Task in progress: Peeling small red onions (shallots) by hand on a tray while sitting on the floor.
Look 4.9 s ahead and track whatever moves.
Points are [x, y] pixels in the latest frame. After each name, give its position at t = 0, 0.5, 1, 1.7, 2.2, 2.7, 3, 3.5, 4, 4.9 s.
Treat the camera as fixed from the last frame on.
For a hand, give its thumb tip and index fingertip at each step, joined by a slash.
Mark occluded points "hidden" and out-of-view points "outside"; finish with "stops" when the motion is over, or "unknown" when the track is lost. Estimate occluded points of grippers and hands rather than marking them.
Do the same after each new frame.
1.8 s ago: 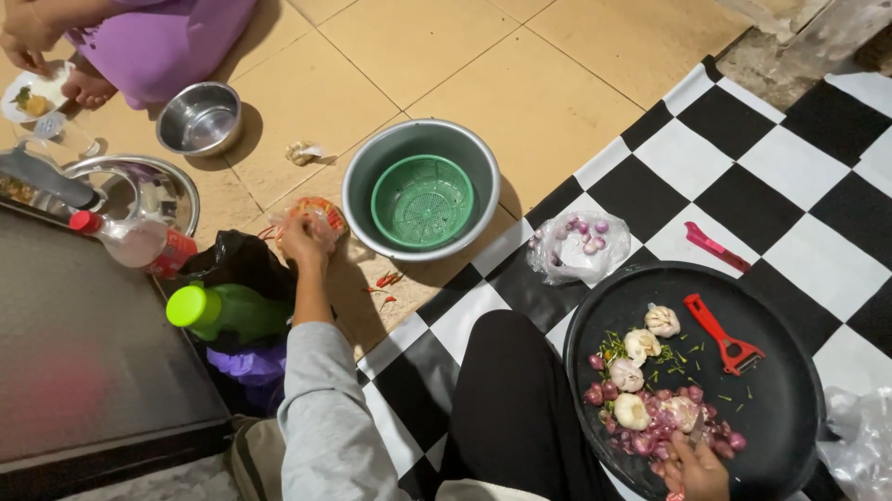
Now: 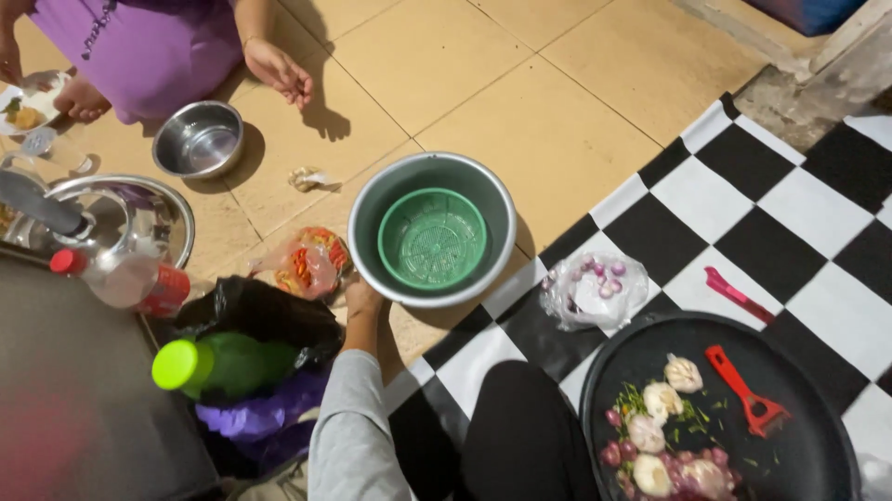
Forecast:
small purple shallot: hidden hidden hidden hidden hidden [659, 456] [677, 485] [689, 496] outside outside
left hand: [372, 278]/[373, 277] [342, 222]/[337, 231] [326, 181]/[321, 184] [678, 461]/[695, 439] [601, 433]/[609, 419] [650, 456]/[659, 441] [669, 482]/[675, 465] outside/[688, 474] outside/[687, 482] outside/[689, 494]

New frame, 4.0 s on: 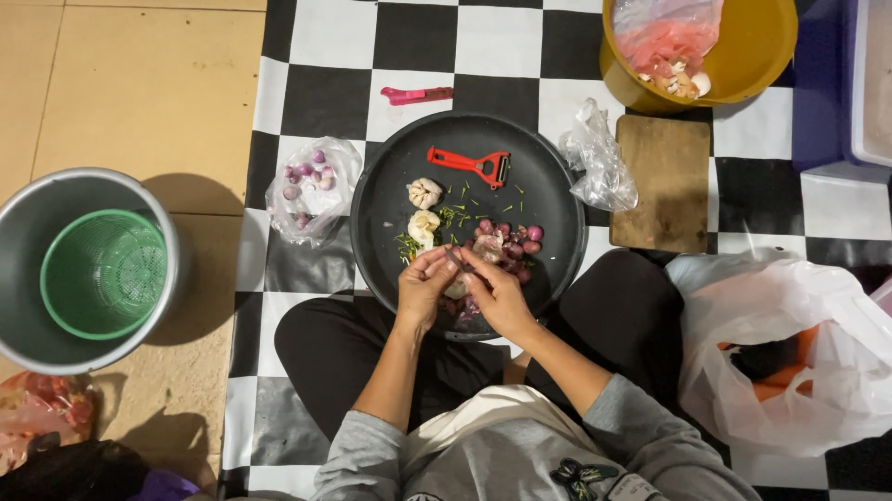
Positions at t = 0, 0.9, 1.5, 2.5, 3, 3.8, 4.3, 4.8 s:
small knife with red patterned handle: [466, 269] [472, 266] [495, 294] [473, 268] [473, 265] hidden hidden [501, 291]
left hand: [455, 264]/[447, 245] [463, 268]/[451, 252] [459, 264]/[454, 249] [451, 262]/[452, 248] [456, 266]/[460, 256] [463, 267]/[469, 250] [467, 273]/[467, 253] [460, 268]/[457, 240]
right hand: [463, 278]/[458, 249] [471, 272]/[467, 259] [481, 264]/[474, 259] [474, 273]/[466, 247] [473, 269]/[471, 260] [475, 273]/[472, 258] [478, 271]/[472, 261] [489, 257]/[484, 255]

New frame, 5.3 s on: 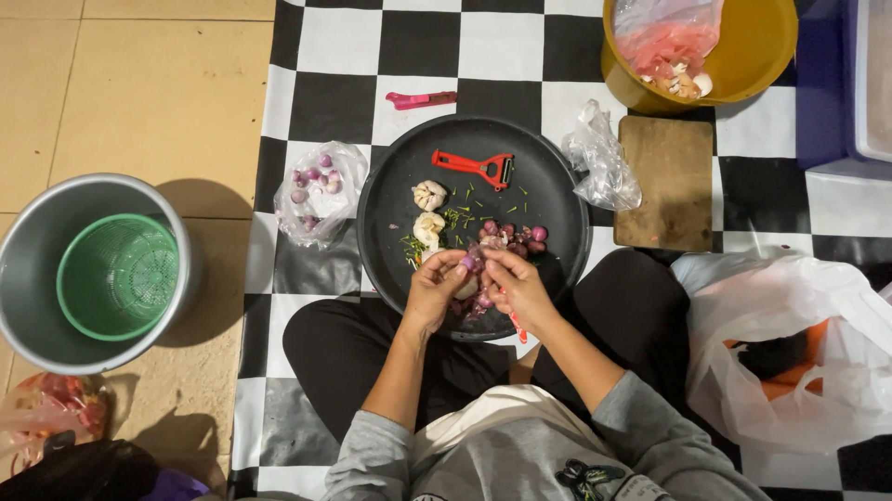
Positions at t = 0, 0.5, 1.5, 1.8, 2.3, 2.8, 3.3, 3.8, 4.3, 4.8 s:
small knife with red patterned handle: [503, 295] [480, 272] [500, 284] [486, 278] [503, 292] [475, 273] [502, 295] [505, 299] [501, 298] [496, 282]
right hand: [491, 264]/[482, 252] [476, 281]/[474, 255] [491, 266]/[486, 243] [481, 282]/[474, 258] [492, 267]/[484, 253] [478, 277]/[467, 261] [486, 272]/[481, 252] stops

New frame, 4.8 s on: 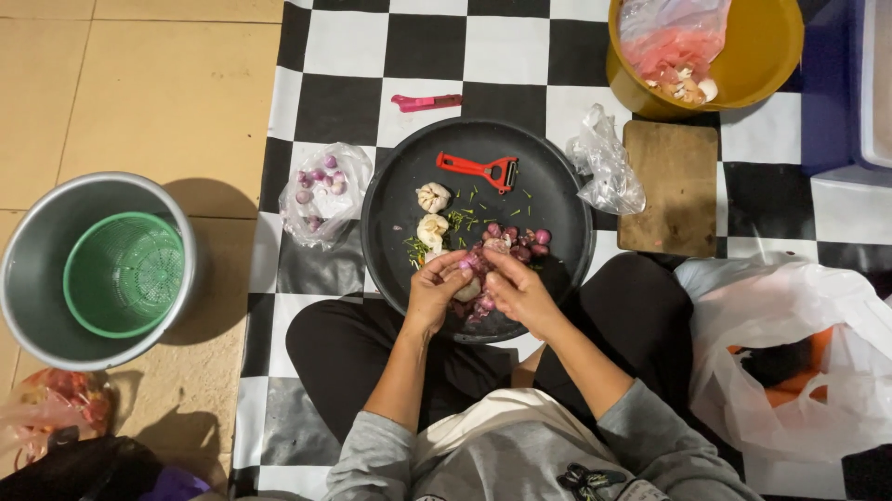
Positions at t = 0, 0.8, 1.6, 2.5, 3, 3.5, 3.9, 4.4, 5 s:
small knife with red patterned handle: [499, 285] [489, 277] [509, 301] [509, 302] [476, 279] [510, 303] [521, 293] [510, 285] [502, 283]
left hand: [470, 275]/[463, 254] [471, 273]/[462, 247] [468, 275]/[441, 236] [467, 276]/[442, 235] [469, 278]/[441, 234] [468, 273]/[447, 235] [451, 263]/[461, 247] [448, 262]/[463, 253] [456, 263]/[469, 255]
right hand: [493, 276]/[487, 251] [483, 280]/[477, 252] [493, 272]/[484, 256] [495, 269]/[485, 256] [478, 288]/[468, 264] [496, 268]/[488, 255] [511, 257]/[506, 242] [497, 271]/[487, 253] [493, 273]/[484, 254]

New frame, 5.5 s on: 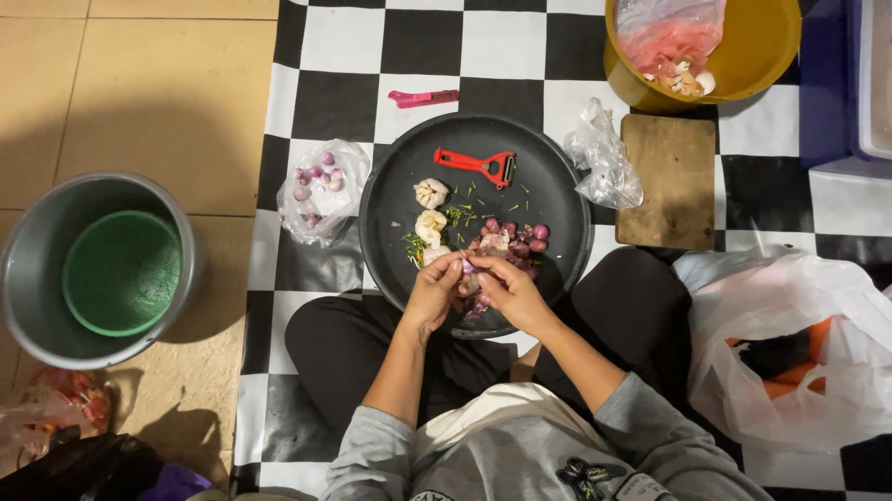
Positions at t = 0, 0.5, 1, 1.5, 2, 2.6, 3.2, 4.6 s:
small knife with red patterned handle: [484, 276] [519, 282] [518, 266] [539, 278] [534, 281] [528, 271] [532, 270] [481, 266]
small reddish shallot: hidden hidden hidden hidden [485, 229] [467, 237] [453, 245] [467, 261]
left hand: [460, 262]/[468, 253] [450, 255]/[458, 240] [333, 195]/[330, 185] [490, 232]/[501, 223] [490, 233]/[488, 216] [474, 238]/[468, 223] [464, 251]/[455, 229] [471, 268]/[464, 254]
right hand: [481, 276]/[471, 259] [506, 255]/[501, 237] [505, 257]/[506, 249] [537, 234]/[527, 232] [528, 236]/[519, 230] [530, 227]/[516, 238] [531, 234]/[515, 235] [475, 269]/[472, 256]

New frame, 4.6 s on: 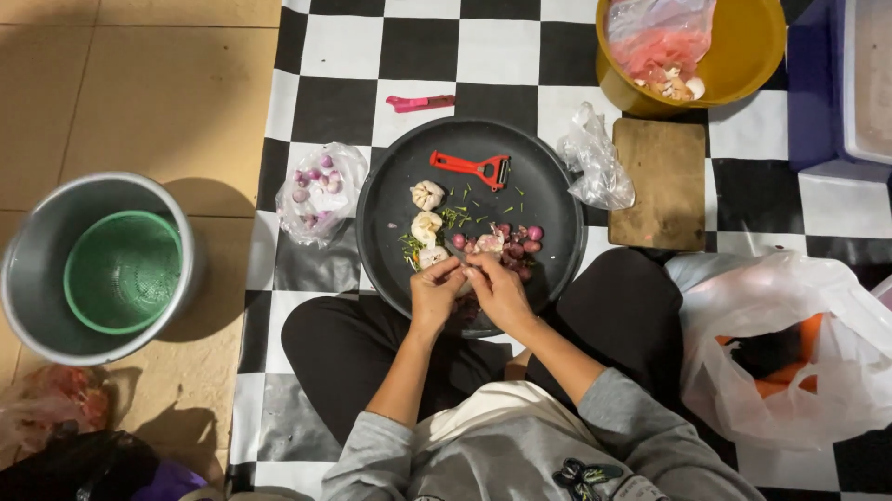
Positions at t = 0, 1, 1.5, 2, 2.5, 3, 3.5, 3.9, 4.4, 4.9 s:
small knife with red patterned handle: [474, 271] [470, 272] [466, 270] [503, 275] [474, 271] [489, 276] [467, 273] [493, 281] [497, 284] [494, 292]
right hand: [468, 275]/[465, 262] [472, 281]/[466, 258] [466, 276]/[461, 261] [499, 252]/[495, 242] [474, 274]/[467, 256] [479, 272]/[479, 261] [470, 278]/[462, 259] [489, 261]/[483, 249] [491, 260]/[485, 248] [483, 267]/[478, 249]

